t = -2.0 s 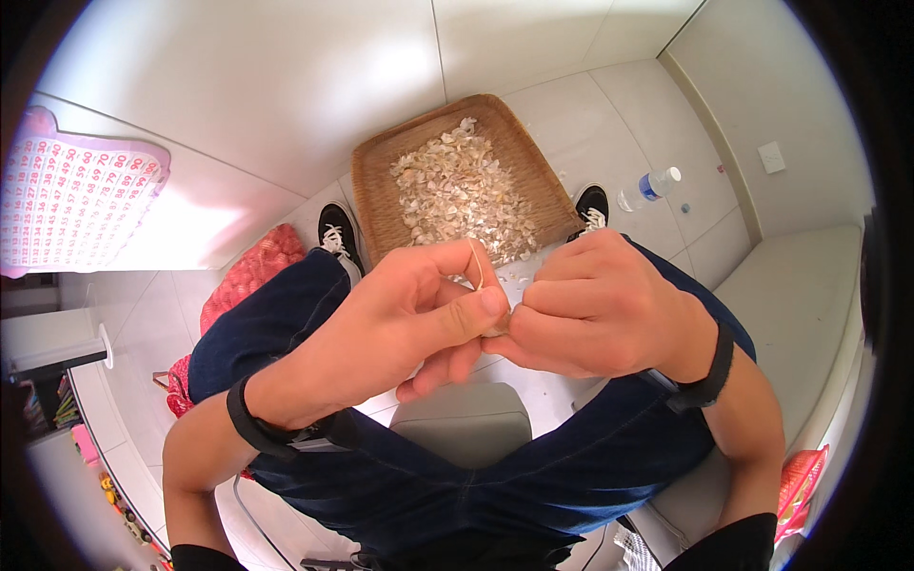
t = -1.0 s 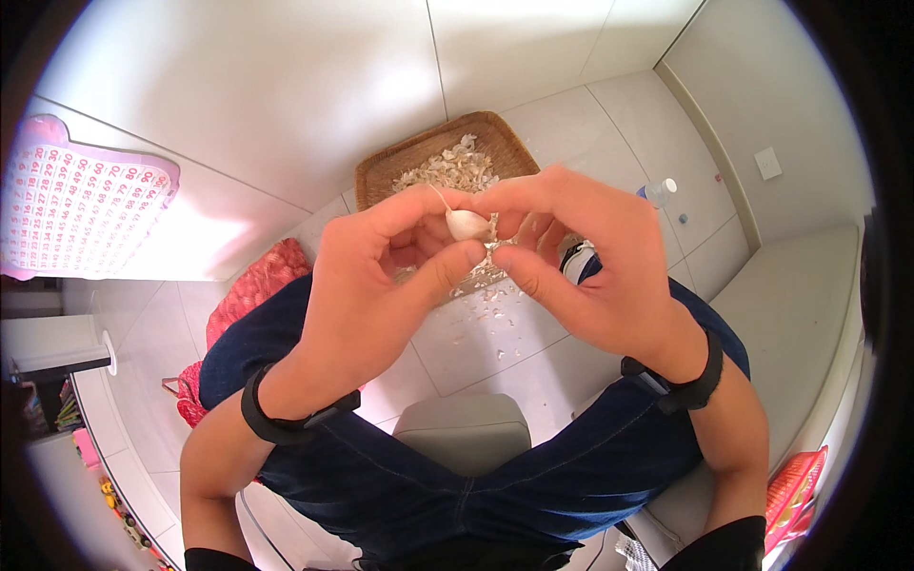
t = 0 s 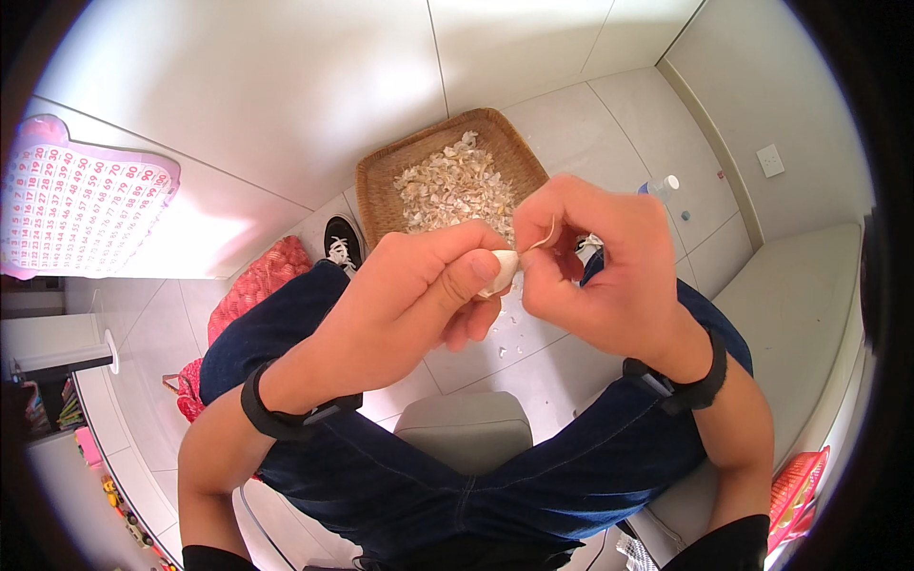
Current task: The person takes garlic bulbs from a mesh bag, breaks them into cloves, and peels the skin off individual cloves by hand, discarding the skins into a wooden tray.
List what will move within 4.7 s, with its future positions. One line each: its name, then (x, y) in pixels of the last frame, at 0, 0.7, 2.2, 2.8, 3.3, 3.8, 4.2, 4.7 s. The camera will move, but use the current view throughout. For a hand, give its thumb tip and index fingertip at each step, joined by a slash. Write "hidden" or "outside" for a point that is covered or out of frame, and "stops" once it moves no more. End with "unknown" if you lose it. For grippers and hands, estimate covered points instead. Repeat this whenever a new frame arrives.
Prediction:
garlic clove with a long thin tip: (498, 270) (497, 257) (520, 285) (478, 236) (460, 181) (490, 207) (502, 213) (501, 220)
left hand: (494, 251)/(496, 293) (486, 230)/(490, 285) (521, 301)/(494, 314) (458, 224)/(464, 269) (437, 162)/(471, 204) (471, 187)/(493, 194) (483, 198)/(497, 202) (480, 202)/(499, 198)
right hand: (535, 249)/(535, 242) (539, 246)/(538, 229) (579, 245)/(592, 227) (620, 174)/(607, 180) (537, 161)/(526, 153) (530, 225)/(521, 200) (533, 235)/(540, 225) (528, 244)/(531, 232)

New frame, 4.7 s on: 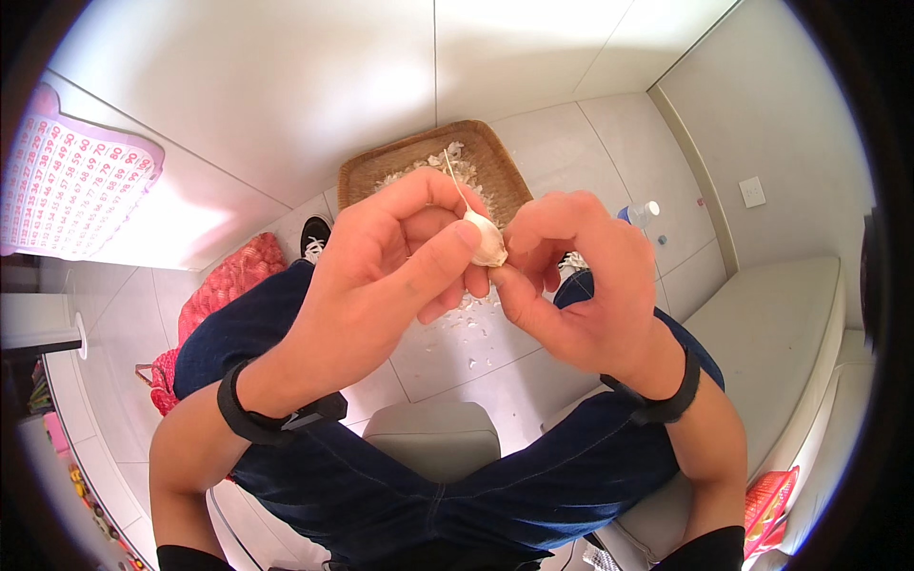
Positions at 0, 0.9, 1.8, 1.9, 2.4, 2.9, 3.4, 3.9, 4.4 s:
garlic clove with a long thin tip: (486, 241) (478, 279) (455, 217) (452, 216) hidden hidden hidden hidden hidden
left hand: (468, 222)/(485, 218) (469, 244)/(480, 266) (454, 219)/(460, 216) (451, 222)/(452, 217) (323, 222)/(323, 234) (305, 311)/(310, 317) (356, 357)/(361, 361) (367, 343)/(373, 342) (368, 335)/(374, 335)
right hand: (509, 266)/(515, 256) (483, 294)/(503, 279) (467, 235)/(469, 222) (463, 228)/(464, 220) (421, 289)/(419, 306) (505, 368)/(513, 375) (461, 373)/(481, 370) (469, 337)/(476, 333) (463, 348)/(465, 342)

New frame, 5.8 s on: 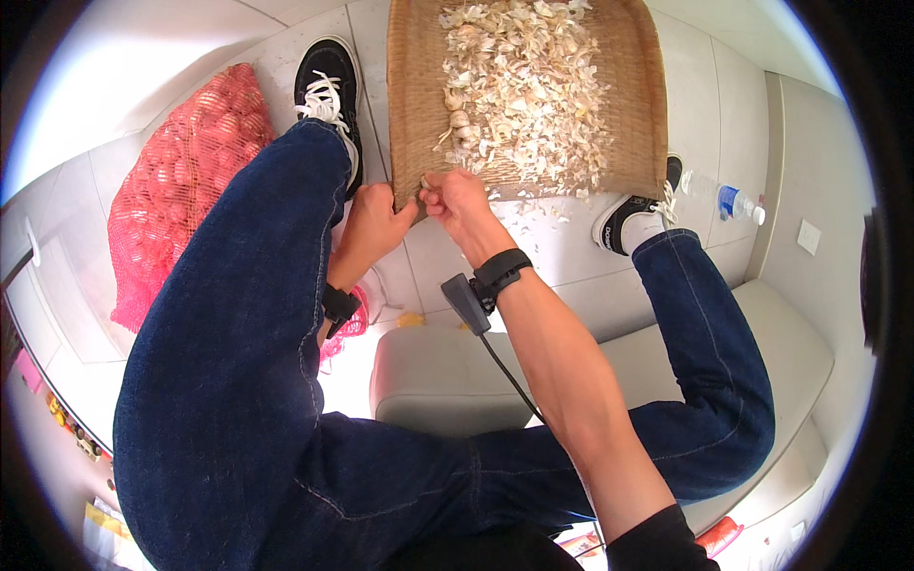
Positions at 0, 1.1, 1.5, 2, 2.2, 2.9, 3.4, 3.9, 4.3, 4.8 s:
small garlic scrap: (427, 183) (446, 167) hidden hidden hidden hidden hidden hidden hidden hidden
right hand: (426, 177)/(438, 177) (438, 166)/(445, 178) (439, 181)/(450, 185) (457, 205)/(463, 213) (486, 190)/(473, 197) unknown

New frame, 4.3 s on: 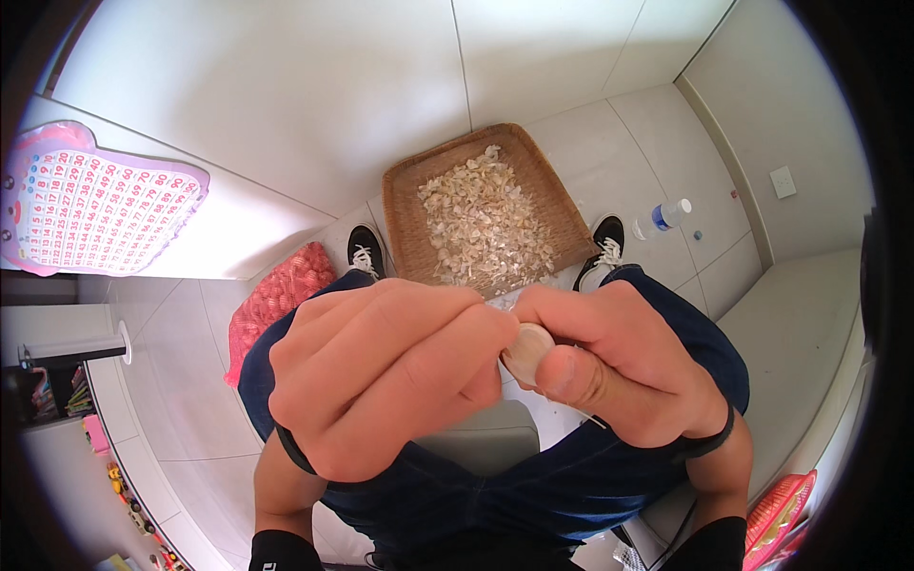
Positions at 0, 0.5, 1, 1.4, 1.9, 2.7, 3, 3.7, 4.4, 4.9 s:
garlic clove with a long thin tip: (527, 353) (523, 346) (517, 340) (522, 324) (536, 336) (526, 336) (523, 323) (525, 323) (518, 338) (516, 331)
left hand: (483, 319)/(481, 322) (471, 319)/(484, 310) (468, 318)/(484, 303) (497, 341)/(493, 301) (531, 364)/(519, 303) (526, 339)/(520, 302) (517, 325)/(515, 289) (518, 315)/(521, 296) (511, 308)/(523, 314) (504, 299)/(520, 310)
right hand: (534, 378)/(517, 364) (519, 394)/(524, 352) (506, 381)/(530, 347) (511, 346)/(522, 298) (521, 356)/(569, 312) (535, 347)/(551, 324) (533, 342)/(552, 316) (547, 337)/(549, 318) (555, 338)/(551, 323) (550, 344)/(551, 323)

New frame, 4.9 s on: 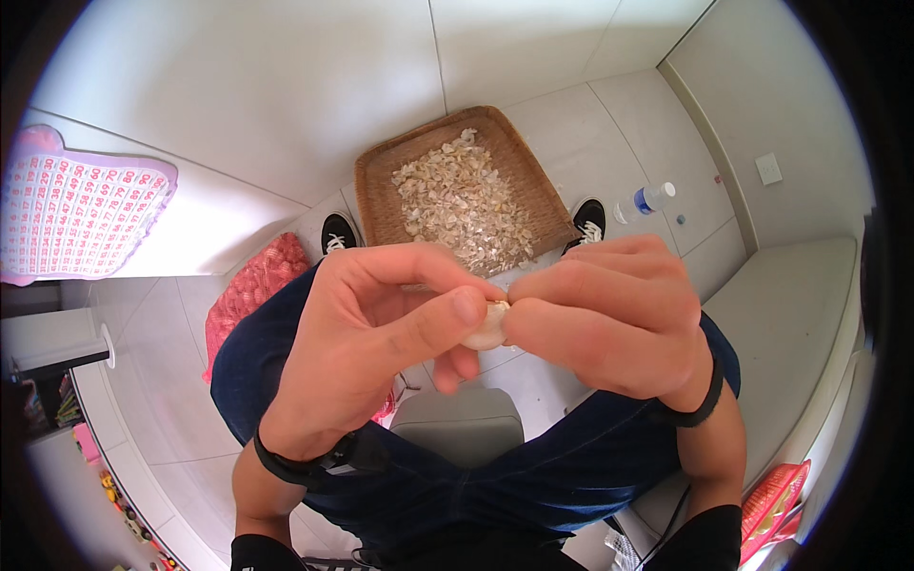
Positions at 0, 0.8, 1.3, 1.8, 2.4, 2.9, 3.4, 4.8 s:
garlic clove with a long thin tip: (487, 325) (488, 286) (504, 267) (495, 298) (491, 323) (487, 329) (503, 269) (599, 165)
left hand: (471, 291)/(492, 302) (464, 280)/(488, 259) (468, 290)/(464, 246) (450, 311)/(451, 286) (442, 320)/(442, 308) (441, 335)/(446, 324) (453, 333)/(462, 328) (418, 253)/(424, 245)
right hand: (527, 339)/(527, 316) (507, 297)/(516, 264) (527, 288)/(528, 249) (528, 312)/(524, 280) (490, 350)/(498, 304) (494, 344)/(493, 318) (526, 250)/(496, 268) (615, 150)/(593, 169)

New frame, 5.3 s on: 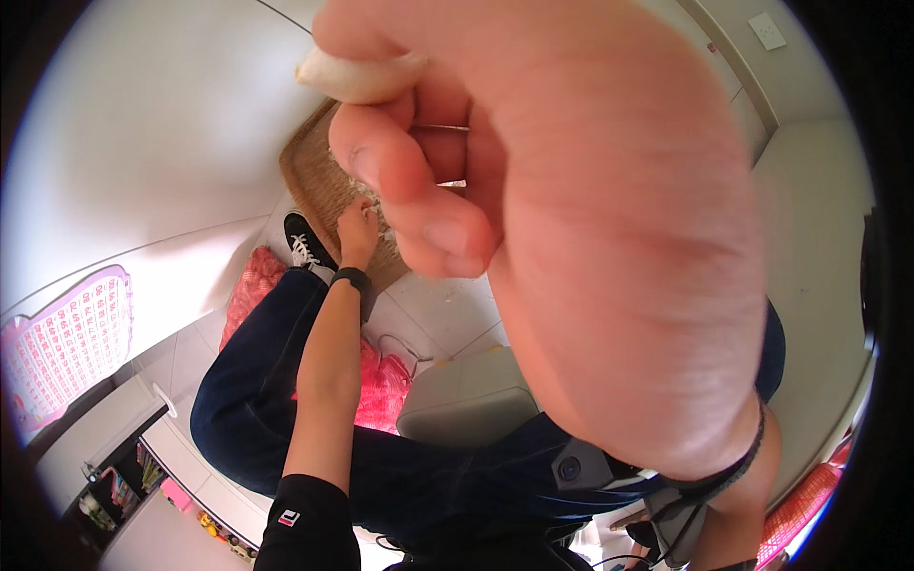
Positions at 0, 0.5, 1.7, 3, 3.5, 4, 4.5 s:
garlic clove with a long thin tip: (357, 74) hidden hidden hidden hidden (431, 159) (483, 66)
partial garlic bulb with stem: hidden (321, 185) (295, 398) (285, 416) (298, 391) (326, 168) (384, 238)
left hand: (364, 216)/(362, 206) (322, 194)/(331, 165) (253, 385)/(252, 373) (230, 416)/(300, 417) (246, 354)/(327, 373) (320, 162)/(340, 174) (366, 233)/(385, 233)
right hand: (312, 148)/(316, 178) (332, 240)/(360, 264) (310, 404)/(306, 366) (303, 424)/(289, 385) (315, 400)/(298, 346) (333, 178)/(368, 193) (458, 118)/(420, 97)

